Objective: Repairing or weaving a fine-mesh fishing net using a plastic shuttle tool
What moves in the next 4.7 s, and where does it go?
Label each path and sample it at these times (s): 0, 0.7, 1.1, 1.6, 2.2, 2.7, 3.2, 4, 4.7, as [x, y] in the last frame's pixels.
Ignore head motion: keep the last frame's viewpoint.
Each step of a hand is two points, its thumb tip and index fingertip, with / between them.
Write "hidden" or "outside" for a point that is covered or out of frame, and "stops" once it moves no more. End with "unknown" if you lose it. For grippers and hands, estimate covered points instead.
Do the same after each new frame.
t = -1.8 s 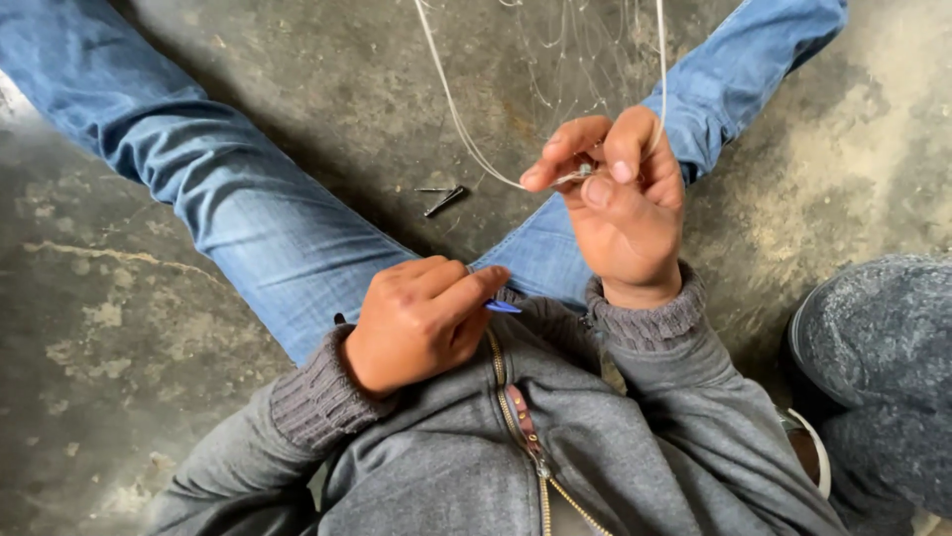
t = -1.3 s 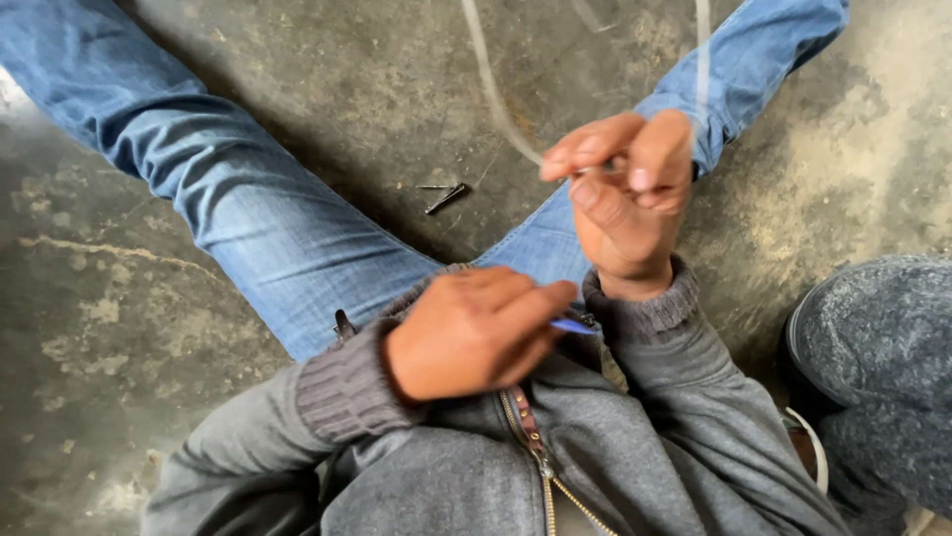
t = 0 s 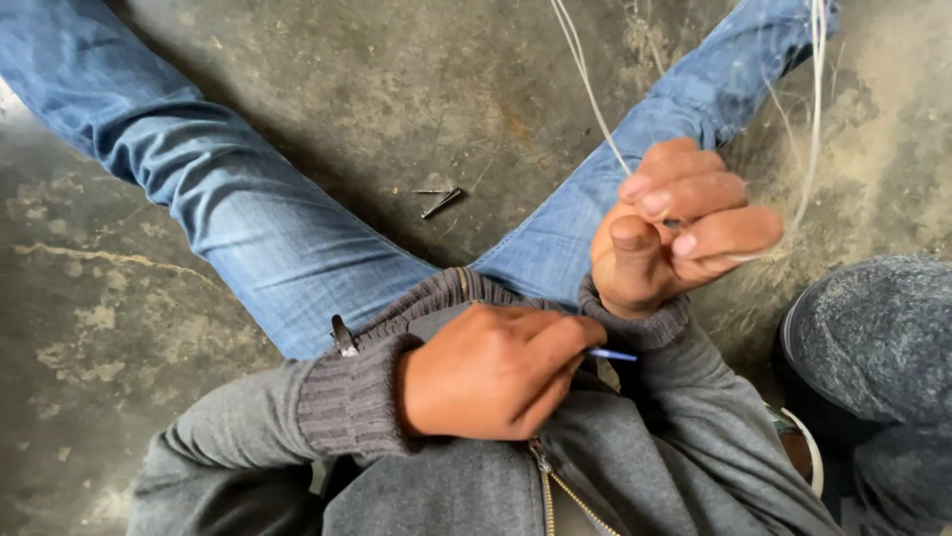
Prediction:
blue plastic netting shuttle: [604, 353] [552, 162] [629, 227] [248, 86] [474, 305] [592, 323] [558, 166] [386, 196] [522, 284]
fine-mesh fishing net with white edge cord: [669, 223] [633, 170] [686, 144] [604, 142] [607, 161] [637, 180] [635, 163] [632, 140] [622, 138]
left hand: [562, 360]/[598, 337] [524, 149]/[514, 150] [577, 228]/[626, 177] [245, 66]/[270, 39] [438, 289]/[471, 261] [563, 321]/[578, 274] [506, 159]/[534, 136] [367, 236]/[394, 218] [527, 302]/[520, 302]
right hand: [623, 217]/[685, 239] [623, 174]/[643, 187] [624, 168]/[606, 161] [607, 161]/[633, 149] [580, 176]/[639, 168] [605, 177]/[654, 201] [629, 168]/[653, 183] [624, 149]/[665, 145] [623, 153]/[656, 156]

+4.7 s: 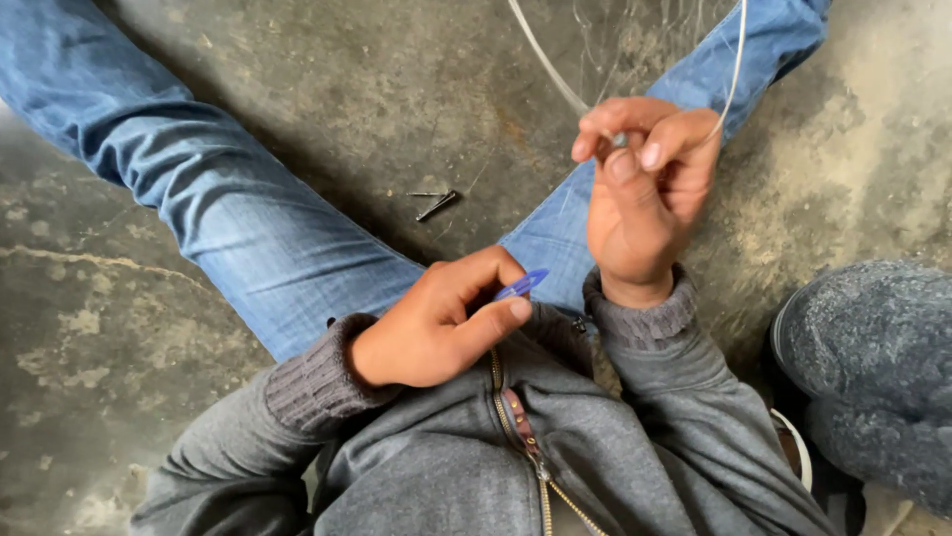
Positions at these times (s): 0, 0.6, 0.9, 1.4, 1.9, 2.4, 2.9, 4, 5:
blue plastic netting shuttle: [519, 286] [427, 48] [375, 37] [383, 76] [468, 43] [464, 68] [468, 83] [519, 131] [528, 137]
fine-mesh fishing net with white edge cord: [620, 141] [627, 173] [688, 130] [667, 127] [672, 150] [694, 131] [692, 116] [678, 134] [714, 130]
left hand: [525, 304]/[518, 304] [405, 8]/[461, 18] [401, 31]/[421, 36] [436, 95]/[430, 105] [524, 49]/[526, 54] [518, 79]/[527, 85] [531, 117]/[525, 115] [575, 174]/[588, 132] [585, 179]/[574, 169]
right hand: [621, 156]/[654, 160] [624, 182]/[659, 175] [678, 143]/[709, 140] [672, 129]/[705, 129] [678, 156]/[710, 149] [703, 137]/[732, 137] [703, 121]/[730, 122] [692, 132]/[711, 128] [731, 136]/[744, 133]

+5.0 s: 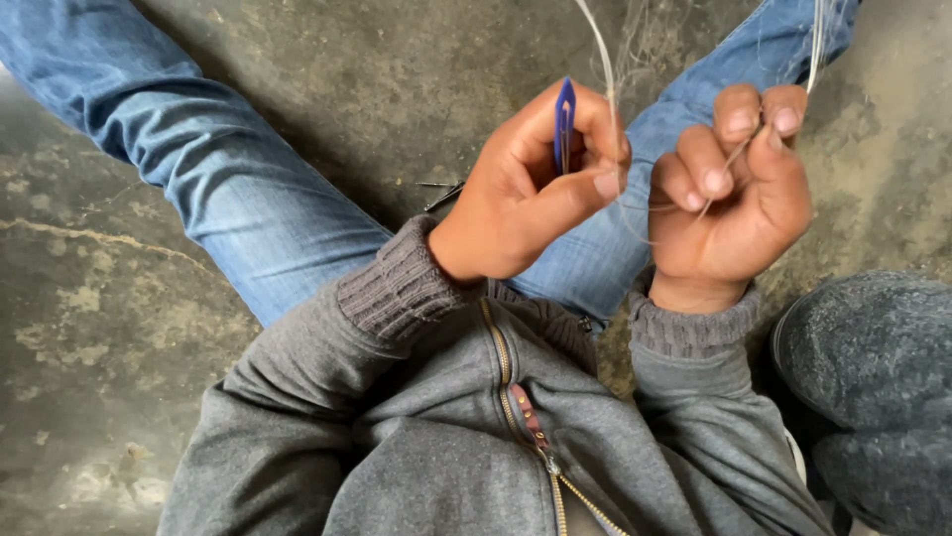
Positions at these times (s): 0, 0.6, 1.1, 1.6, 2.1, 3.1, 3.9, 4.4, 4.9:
blue plastic netting shuttle: [564, 128] [565, 108] [541, 65] [509, 85] [477, 73] [613, 210] [557, 33] [538, 38] [425, 99]
fine-mesh fishing net with white edge cord: [756, 131] [783, 157] [792, 159] [749, 131] [742, 132] [786, 148] [757, 172] [751, 161] [803, 124]
left hand: [622, 176]/[609, 164] [635, 139]/[594, 141] [604, 88]/[567, 102] [576, 109]/[553, 103] [531, 72]/[561, 119] [616, 186]/[635, 150] [623, 28]/[629, 45] [612, 58]/[606, 62] [494, 122]/[494, 112]
right hand: [767, 138]/[781, 136] [791, 151]/[805, 153] [802, 163]/[818, 164] [745, 137]/[768, 144] [738, 137]/[760, 144] [795, 154]/[817, 154] [762, 178]/[779, 175] [758, 167]/[771, 160] [810, 121]/[824, 118]

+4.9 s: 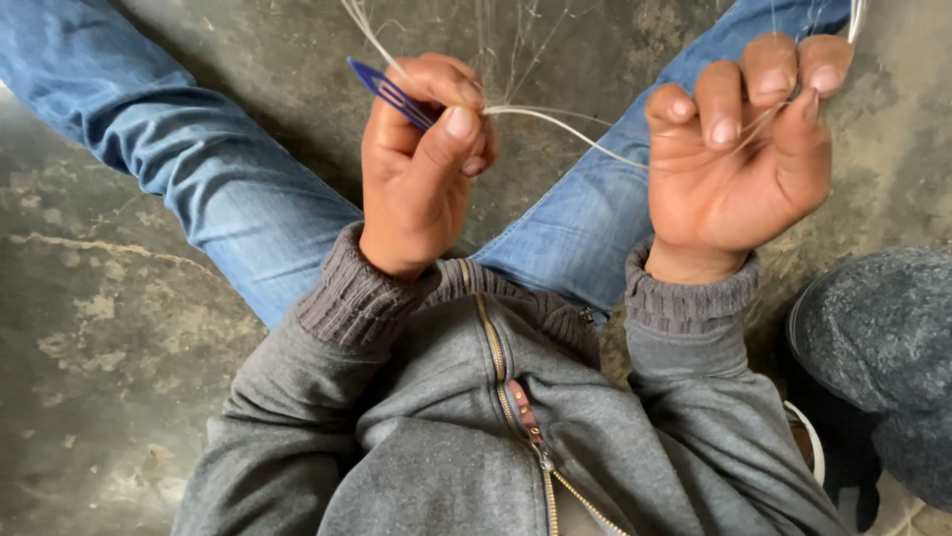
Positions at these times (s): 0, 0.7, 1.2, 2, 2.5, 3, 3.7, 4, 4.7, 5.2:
blue plastic netting shuttle: [396, 98] [340, 73] [365, 145] [331, 105] [384, 113] [427, 102] [451, 71] [484, 141] [415, 157] [417, 196]
fine-mesh fishing net with white edge cord: [785, 101] [768, 104] [765, 100] [695, 92] [670, 96] [691, 111] [694, 132] [687, 143] [684, 100] [649, 89]
left hand: [466, 117]/[467, 107] [415, 91]/[423, 76] [414, 147]/[436, 155] [372, 118]/[401, 133] [466, 142]/[435, 122] [520, 168]/[493, 139] [538, 112]/[506, 55] [550, 129]/[539, 134] [469, 190]/[466, 193] [477, 186]/[463, 216]
right hand: [799, 97]/[813, 93] [783, 105]/[793, 103] [781, 95]/[796, 92] [718, 82]/[729, 72] [681, 98]/[695, 93] [703, 115]/[717, 105] [711, 133]/[724, 120] [702, 146]/[721, 135] [697, 96]/[722, 90] [652, 93]/[683, 88]

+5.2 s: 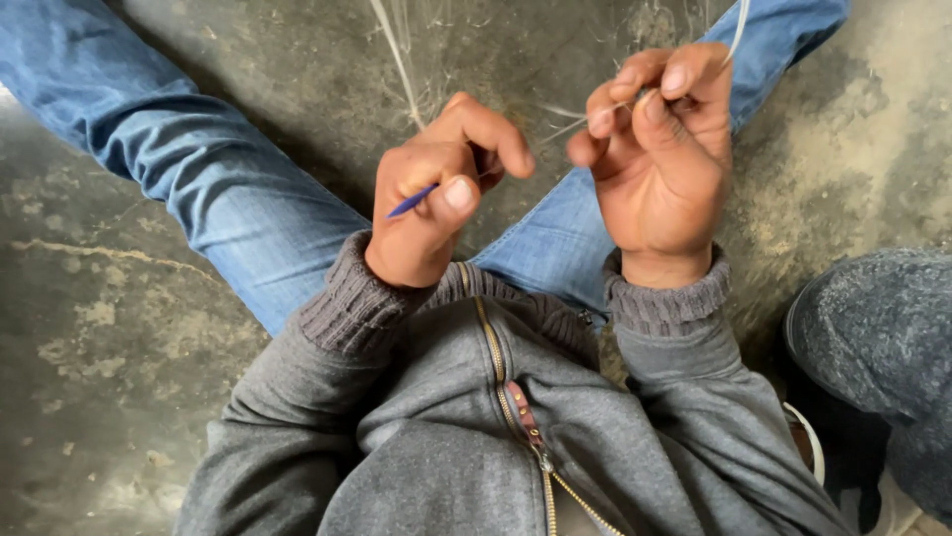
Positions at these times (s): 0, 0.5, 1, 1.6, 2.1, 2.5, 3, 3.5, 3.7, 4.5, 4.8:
blue plastic netting shuttle: [415, 199] [424, 155] [497, 217] [574, 159] [580, 123] [539, 94] [591, 375] [522, 117] [576, 114] [620, 72] [706, 132]
fine-mesh fishing net with white edge cord: [640, 95] [665, 92] [689, 77] [668, 102] [670, 81] [667, 94] [689, 87] [683, 124] [694, 125] [698, 120] [735, 89]
left hand: [473, 190]/[461, 219] [470, 161]/[499, 190] [539, 237]/[550, 256] [563, 155]/[575, 144] [548, 78]/[560, 74] [535, 134]/[525, 84] [560, 350]/[591, 363] [503, 147]/[501, 134] [559, 131]/[556, 48] [618, 63]/[620, 70] [648, 132]/[705, 37]
right hand: [643, 100]/[673, 94] [669, 88]/[696, 72] [699, 69]/[722, 59] [683, 100]/[703, 90] [636, 92]/[661, 77] [637, 96]/[681, 84] [668, 91]/[709, 89] [668, 132]/[700, 117] [676, 133]/[709, 121] [691, 129]/[709, 117] [673, 136]/[689, 123]

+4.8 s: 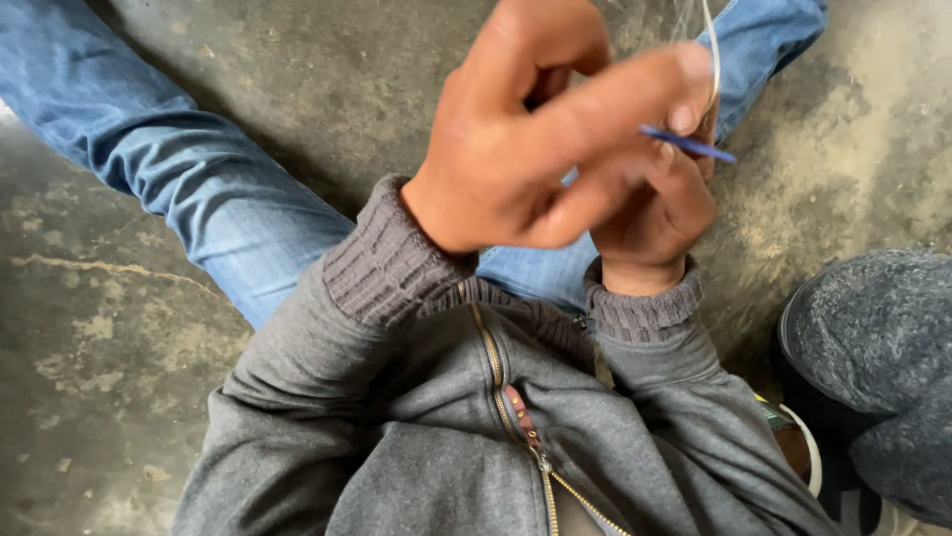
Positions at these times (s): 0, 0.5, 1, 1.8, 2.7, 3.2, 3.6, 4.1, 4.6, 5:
blue plastic netting shuttle: [681, 143] [606, 306] [595, 486] [494, 505] [587, 132] [609, 185] [547, 290] [278, 271] [491, 266] [509, 273]
fine-mesh fishing net with white edge cord: [711, 101] [682, 137] [716, 149] [701, 141] [674, 160] [665, 162] [644, 141] [629, 137] [602, 152] [599, 156]
left hand: [627, 144]/[677, 55] [604, 306]/[634, 351] [589, 448]/[605, 439] [511, 514]/[524, 470] [578, 130]/[573, 130] [600, 188]/[599, 168] [535, 285]/[573, 241] [326, 255]/[333, 261] [488, 267]/[517, 253] [498, 276]/[526, 260]
right hand: [654, 146]/[669, 134] [663, 146]/[692, 136] [696, 158]/[728, 142] [645, 159]/[713, 135] [675, 227]/[687, 161] [709, 216]/[676, 164] [630, 155]/[654, 140] [618, 150]/[637, 137] [601, 162]/[610, 148] [603, 170]/[611, 152]

